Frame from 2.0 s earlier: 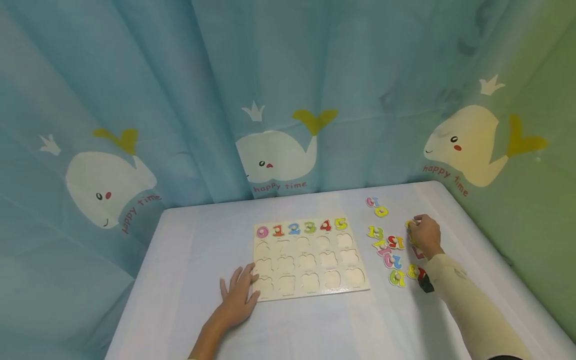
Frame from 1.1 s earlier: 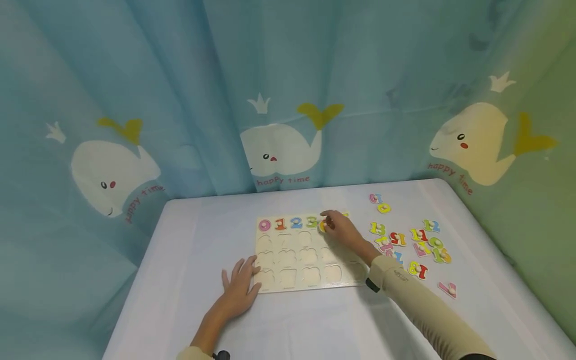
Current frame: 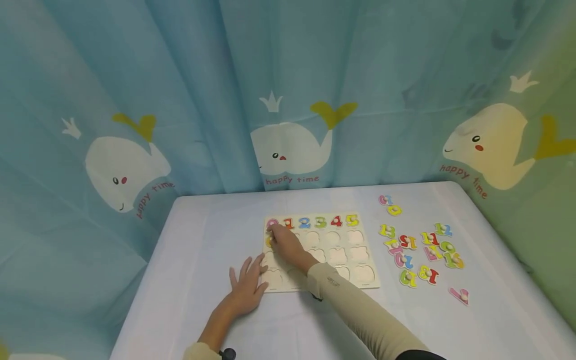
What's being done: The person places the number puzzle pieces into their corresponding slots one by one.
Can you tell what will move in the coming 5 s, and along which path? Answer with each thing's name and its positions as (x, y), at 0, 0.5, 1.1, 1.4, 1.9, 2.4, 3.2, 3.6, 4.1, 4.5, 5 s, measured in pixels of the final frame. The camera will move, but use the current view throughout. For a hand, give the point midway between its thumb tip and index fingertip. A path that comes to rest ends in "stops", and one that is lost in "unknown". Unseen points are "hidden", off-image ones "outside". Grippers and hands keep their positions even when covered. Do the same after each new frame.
right hand: (269, 235) (270, 237) (270, 235) (269, 235) (268, 235) (272, 235) (379, 217) (404, 225) (423, 237) (446, 245) (464, 278)

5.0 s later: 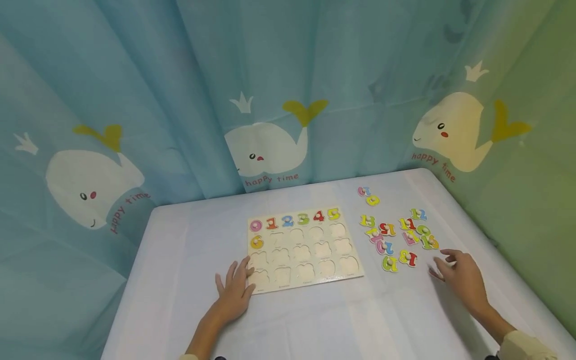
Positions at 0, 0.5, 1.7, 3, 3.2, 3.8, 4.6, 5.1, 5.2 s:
pink number 7 piece: (437, 273) (440, 271) (289, 240) (274, 236) stops
right hand: (440, 258) (447, 272) (292, 237) (275, 233) (276, 232) (318, 221) (403, 220) (379, 198) (373, 197)

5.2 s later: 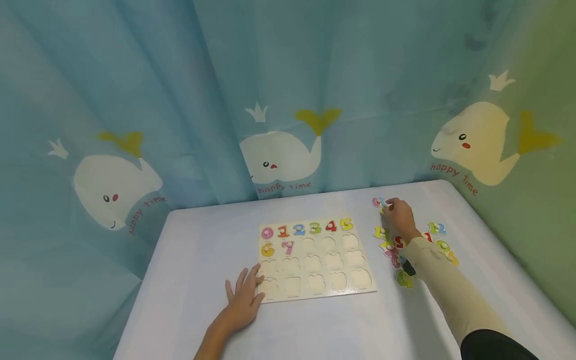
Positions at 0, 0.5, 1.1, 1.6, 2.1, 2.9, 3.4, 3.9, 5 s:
yellow number 8 piece: (384, 210) (379, 212) (327, 232) (306, 245) stops
green number 9 piece: (442, 245) (442, 245) (442, 245) (442, 245) (442, 245) (442, 245) hidden hidden (412, 235)
right hand: (388, 207) (382, 207) (326, 228) (304, 240) (304, 241) (365, 225) (417, 226) unknown

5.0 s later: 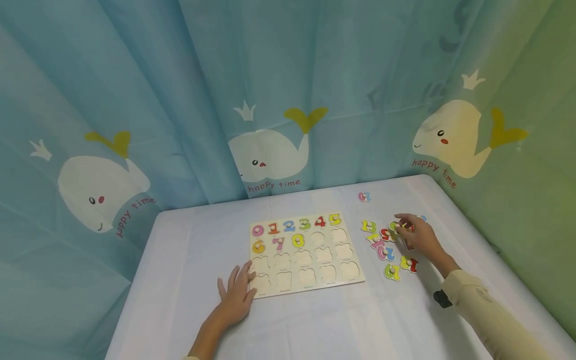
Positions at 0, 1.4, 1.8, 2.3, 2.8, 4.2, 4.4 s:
green number 9 piece: (396, 227) (317, 237) stops
right hand: (396, 223) (316, 232) (350, 221) (419, 218) (419, 233) (418, 225) (414, 225)

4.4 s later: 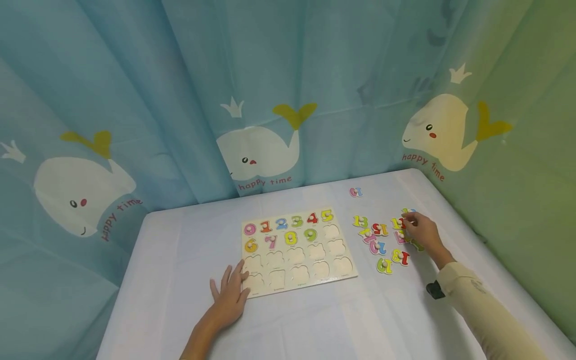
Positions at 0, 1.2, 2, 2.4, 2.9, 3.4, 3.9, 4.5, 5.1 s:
blue and pink number 10 piece: (356, 192) (356, 192) (356, 192) (356, 192) (356, 192) (356, 192) (356, 192) (354, 192) (332, 222)
right hand: (405, 220) (380, 224) (402, 219) (409, 220) (381, 233) (375, 228) (380, 202) (356, 190) (332, 216)

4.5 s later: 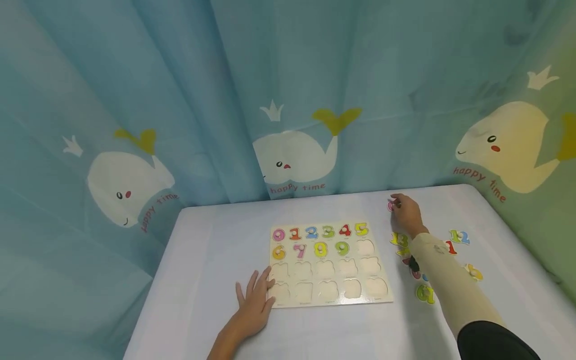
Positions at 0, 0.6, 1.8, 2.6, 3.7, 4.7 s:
blue and pink number 10 piece: (393, 205) (366, 236) (364, 245) stops
red and yellow number 11 piece: (448, 247) (448, 247) (448, 247) (448, 247) (444, 245) (367, 244)
right hand: (395, 202) (367, 229) (363, 238) (365, 240) (445, 242) (367, 238)

